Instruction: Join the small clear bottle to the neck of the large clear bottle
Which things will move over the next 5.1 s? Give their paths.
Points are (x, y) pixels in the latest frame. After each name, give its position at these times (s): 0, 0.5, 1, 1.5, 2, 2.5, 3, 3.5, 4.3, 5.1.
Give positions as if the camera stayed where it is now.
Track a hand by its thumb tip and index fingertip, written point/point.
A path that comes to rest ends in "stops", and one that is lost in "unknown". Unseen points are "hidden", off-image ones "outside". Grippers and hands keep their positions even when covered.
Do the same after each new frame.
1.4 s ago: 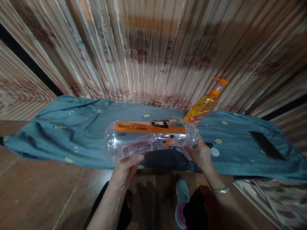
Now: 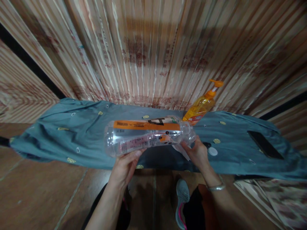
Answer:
large clear bottle with orange label: (146, 134) (148, 134) (150, 133) (151, 133) stops
left hand: (142, 149)/(139, 140) (145, 147)/(141, 141) (146, 147)/(141, 142) (147, 148)/(142, 146) (147, 148)/(143, 142) (147, 148)/(143, 143) (147, 149)/(142, 136) (147, 149)/(144, 141) (148, 149)/(142, 136) (149, 150)/(145, 142)

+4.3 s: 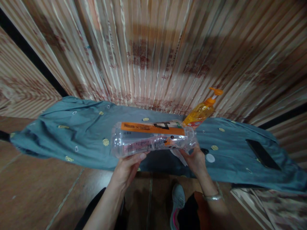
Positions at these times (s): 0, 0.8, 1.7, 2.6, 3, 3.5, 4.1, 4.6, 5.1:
left hand: (146, 153)/(141, 139) (147, 154)/(143, 145) (146, 153)/(143, 145) (146, 153)/(141, 139) (146, 153)/(142, 142) stops

